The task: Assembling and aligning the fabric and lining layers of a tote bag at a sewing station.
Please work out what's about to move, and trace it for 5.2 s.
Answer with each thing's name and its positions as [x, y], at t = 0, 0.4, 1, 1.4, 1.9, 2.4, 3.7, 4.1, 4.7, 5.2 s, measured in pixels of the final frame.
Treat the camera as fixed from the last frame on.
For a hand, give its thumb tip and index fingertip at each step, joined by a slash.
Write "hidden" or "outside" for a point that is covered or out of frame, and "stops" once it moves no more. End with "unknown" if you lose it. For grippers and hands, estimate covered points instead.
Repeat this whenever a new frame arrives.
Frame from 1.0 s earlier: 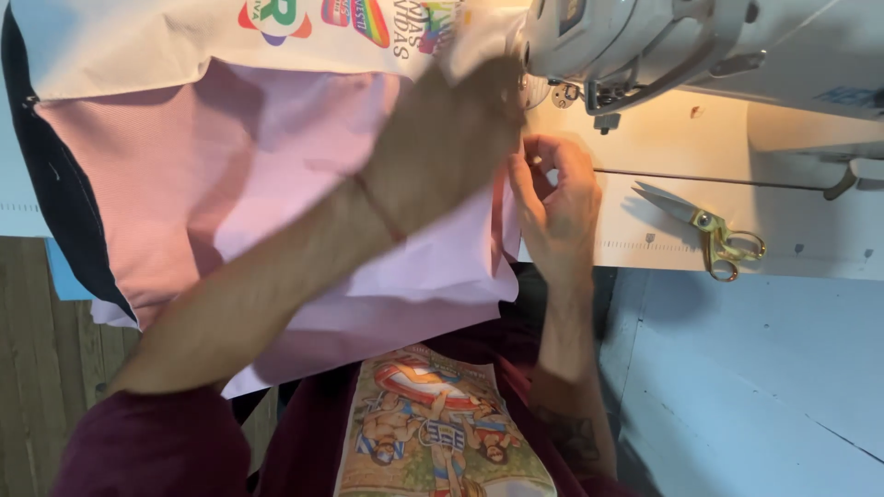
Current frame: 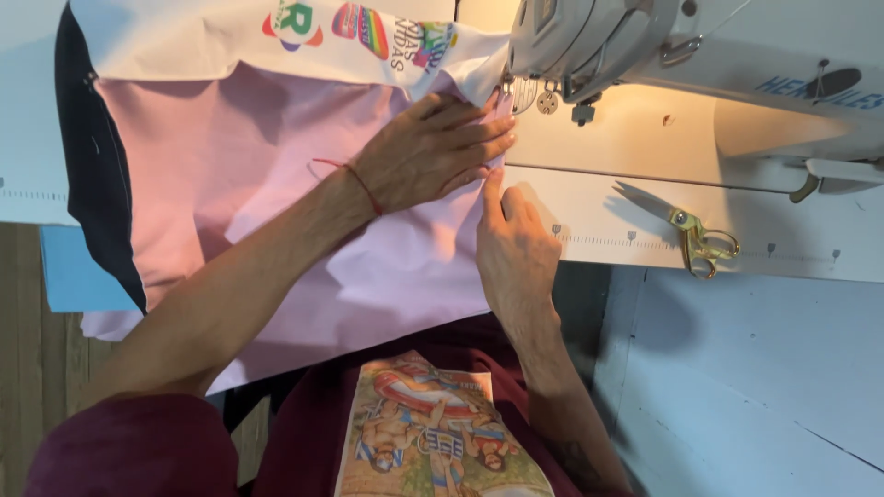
pink-lined tote bag with white printed panel and black base: [297, 193] [304, 182] [289, 177] [285, 182] [285, 182] [289, 184] [295, 173] [304, 176] [305, 174] [300, 166]
left hand: [486, 167]/[507, 133] [484, 170]/[510, 135] [476, 173]/[503, 141] [478, 181]/[506, 148] [477, 174]/[504, 139] [481, 179]/[508, 146] [477, 223]/[434, 213] [468, 185]/[514, 140] [471, 183]/[512, 151] [472, 172]/[509, 152]
right hand: [496, 214]/[500, 170] [498, 216]/[503, 171] [719, 180]/[756, 164] [764, 203]/[804, 179] [763, 204]/[757, 200] [756, 211]/[776, 199] [499, 240]/[520, 199] [505, 254]/[509, 207] [503, 247]/[515, 208] [510, 244]/[518, 199]

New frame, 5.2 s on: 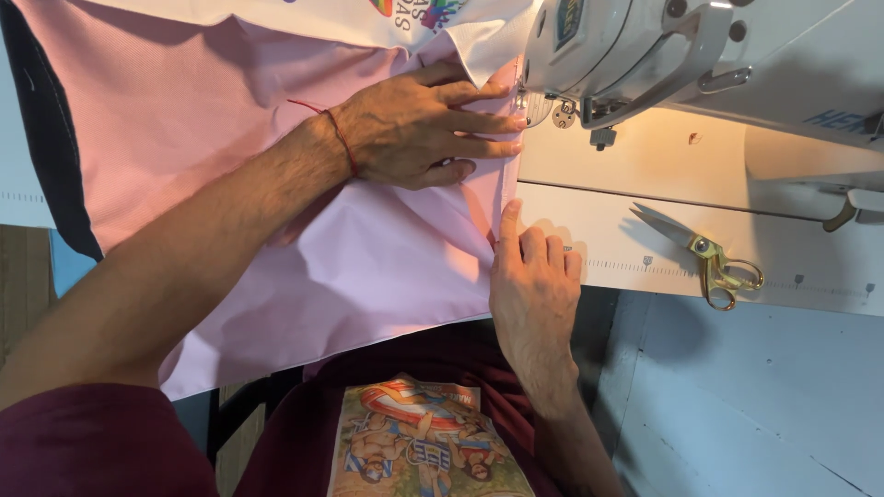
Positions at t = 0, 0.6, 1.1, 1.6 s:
pink-lined tote bag with white printed panel and black base: [283, 155] [286, 147] [279, 156] [305, 150]
left hand: [469, 172]/[509, 153] [468, 161]/[513, 151] [468, 347]/[394, 298] [460, 177]/[463, 95]
right hand: [504, 250]/[516, 203] [508, 250]/[521, 196] [503, 260]/[525, 237] [510, 298]/[518, 224]

